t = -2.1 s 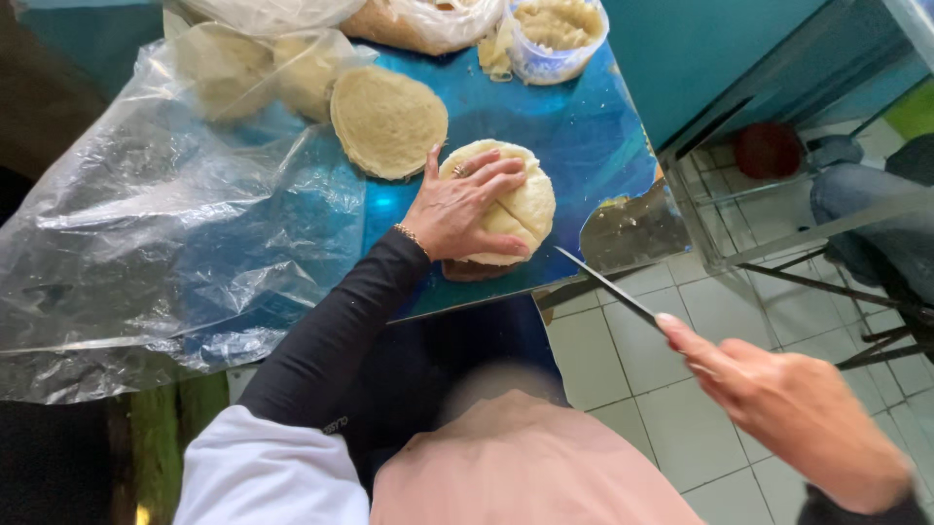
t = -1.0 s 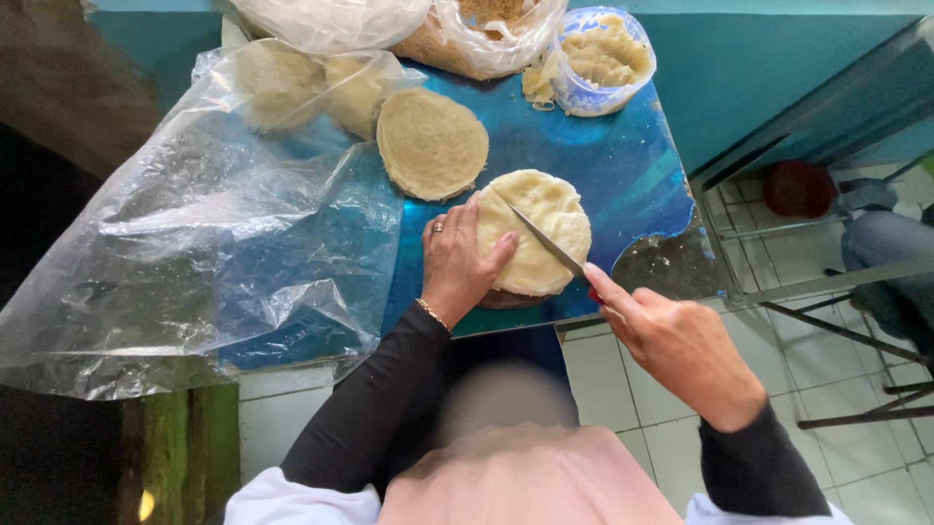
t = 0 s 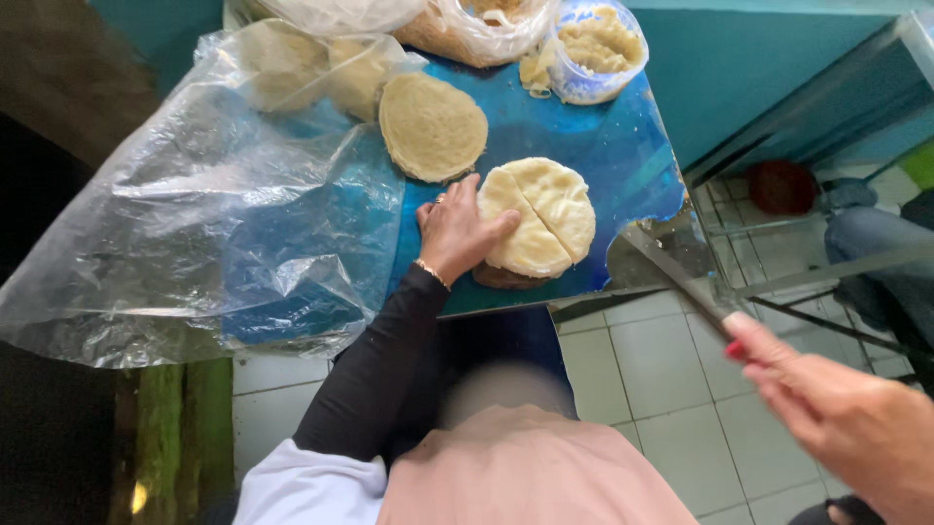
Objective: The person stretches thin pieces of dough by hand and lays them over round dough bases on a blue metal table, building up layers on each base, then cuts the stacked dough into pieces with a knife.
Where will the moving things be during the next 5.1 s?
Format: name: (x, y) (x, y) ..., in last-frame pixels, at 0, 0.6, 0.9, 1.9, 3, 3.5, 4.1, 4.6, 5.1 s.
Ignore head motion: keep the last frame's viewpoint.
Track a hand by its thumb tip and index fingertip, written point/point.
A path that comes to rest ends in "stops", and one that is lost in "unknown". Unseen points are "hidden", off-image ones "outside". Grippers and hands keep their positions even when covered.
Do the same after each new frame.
red-handled knife: (711, 312) (602, 178) (602, 178) (602, 178) (590, 246) (626, 286) (612, 183) (629, 181) (629, 181)
half-round of layered pale dough: (520, 236) (515, 241) (512, 245) (498, 245) (502, 250) (504, 252) (504, 252) (513, 242) (548, 236)
half-round of layered pale dough: (556, 200) (551, 205) (546, 207) (537, 184) (550, 182) stops
left hand: (517, 216)/(474, 174) (504, 204)/(477, 194) (504, 218)/(482, 205) (479, 216)/(468, 183) (475, 206)/(476, 191) (477, 208)/(475, 193) (480, 229)/(479, 191) (502, 237)/(481, 166) (551, 260)/(528, 151)
right hand: (741, 371)/(724, 309) (588, 200)/(591, 196) (559, 213)/(581, 209) (549, 184)/(557, 166) (619, 295)/(605, 241) (668, 338)/(640, 275) (619, 216)/(619, 185) (605, 198)/(628, 158) (556, 233)/(580, 182)

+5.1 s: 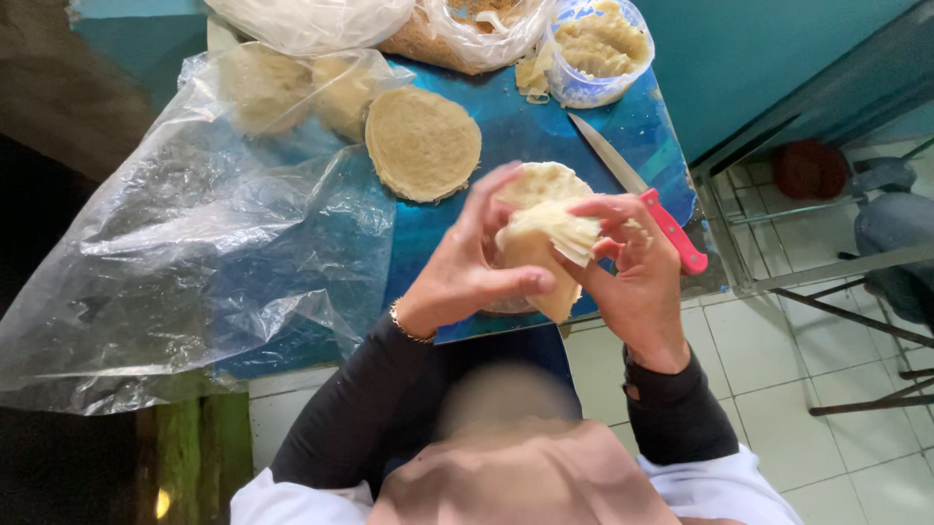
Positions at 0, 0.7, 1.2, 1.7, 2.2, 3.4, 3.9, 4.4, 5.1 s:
red-handled knife: (638, 190) (638, 190) (641, 190) (577, 299) (552, 312) (551, 313) (554, 311) (550, 304) (602, 369)
half-round of layered pale dough: (546, 255) (537, 261) (534, 261) (532, 267) stops
left hand: (549, 283)/(522, 167) (508, 260)/(490, 244) (499, 274)/(480, 257) (498, 280)/(476, 273) (498, 288)/(476, 281) (507, 285)/(535, 249) (510, 295)/(537, 261) (506, 292)/(539, 253) (501, 289)/(534, 248)
right hand: (555, 252)/(579, 198) (573, 273)/(584, 249) (664, 233)/(674, 209) (605, 366)/(607, 317) (583, 390)/(575, 335) (581, 391)/(565, 336) (583, 379)/(563, 316) (583, 365)/(561, 306) (657, 455)/(615, 372)

